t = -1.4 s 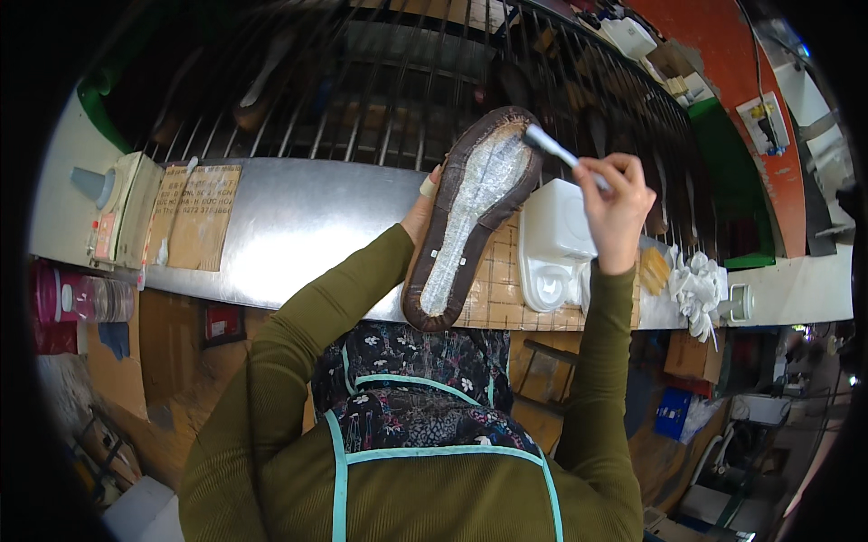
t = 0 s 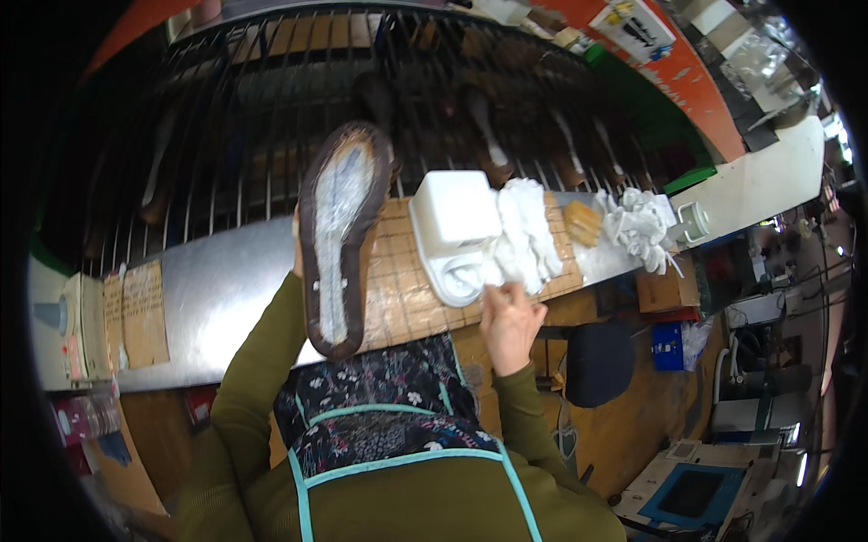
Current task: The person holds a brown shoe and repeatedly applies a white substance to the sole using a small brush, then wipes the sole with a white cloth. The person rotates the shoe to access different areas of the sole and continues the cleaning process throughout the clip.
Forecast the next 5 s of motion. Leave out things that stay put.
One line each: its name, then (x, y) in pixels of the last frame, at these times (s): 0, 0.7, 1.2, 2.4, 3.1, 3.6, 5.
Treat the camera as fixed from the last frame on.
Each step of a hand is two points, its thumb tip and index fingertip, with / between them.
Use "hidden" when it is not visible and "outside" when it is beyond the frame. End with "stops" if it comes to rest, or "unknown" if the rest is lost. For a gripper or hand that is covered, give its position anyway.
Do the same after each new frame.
brown shoe: (339, 233) (332, 236) (333, 236) (351, 238) (362, 240) (367, 239) (374, 241)
small white brush: (477, 286) (491, 317) stops
white insole-shaped cloth piece: hidden (514, 232) (514, 237) (398, 357) (363, 221) (370, 213) (373, 207)
left hand: (301, 200)/(355, 197) (298, 208)/(352, 205) (293, 210)/(348, 206) (290, 209)/(357, 196) (308, 208)/(367, 196) (310, 212)/(365, 204) (318, 200)/(377, 190)
right hand: (486, 298)/(489, 288) (506, 207)/(515, 199) (513, 217)/(515, 214) (414, 339)/(410, 328) (371, 158)/(378, 148) (373, 153)/(387, 140) (368, 284)/(376, 281)

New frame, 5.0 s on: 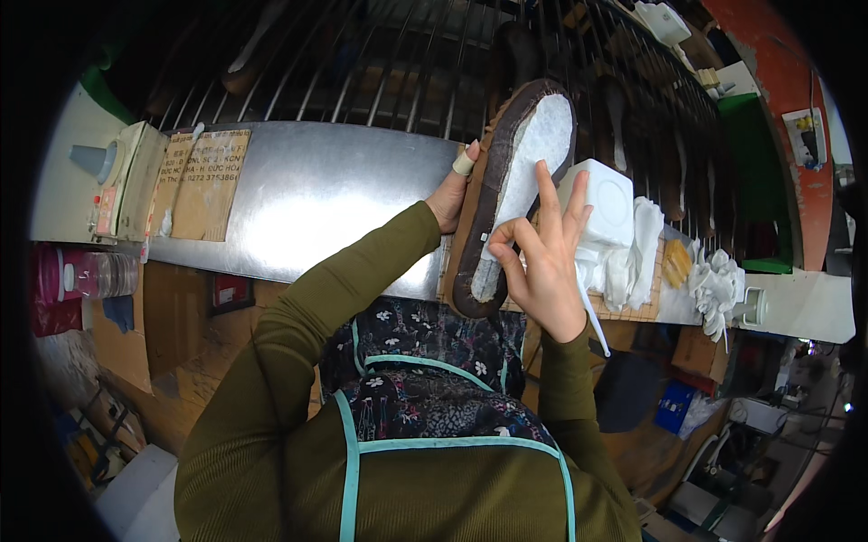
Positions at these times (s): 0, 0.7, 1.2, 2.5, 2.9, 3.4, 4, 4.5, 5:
brown shoe: (507, 196) (491, 190) (471, 185) (494, 198) (492, 192) (488, 189) (486, 190) (442, 150) (334, 69)
small white brush: (591, 312) (588, 295) (595, 286) (563, 190) (521, 285) (517, 290) (592, 158) (572, 252) (519, 234)
white insole-shaped cloth piece: (529, 165) (502, 166) (482, 161) (508, 174) (504, 166) (501, 164) (496, 169) (451, 104) (335, 38)
left hand: (473, 133)/(525, 149) (450, 132)/(500, 151) (432, 129)/(481, 146) (462, 136)/(508, 154) (457, 125)/(506, 145) (454, 126)/(500, 144) (443, 134)/(494, 143) (395, 109)/(451, 105) (307, 78)/(339, 72)
right hand: (498, 240)/(508, 241) (578, 301)/(595, 284) (595, 297)/(598, 291) (571, 208)/(582, 197) (533, 286)/(548, 273) (526, 291)/(537, 277) (585, 179)/(597, 171) (560, 247)/(538, 250) (509, 243)/(495, 259)

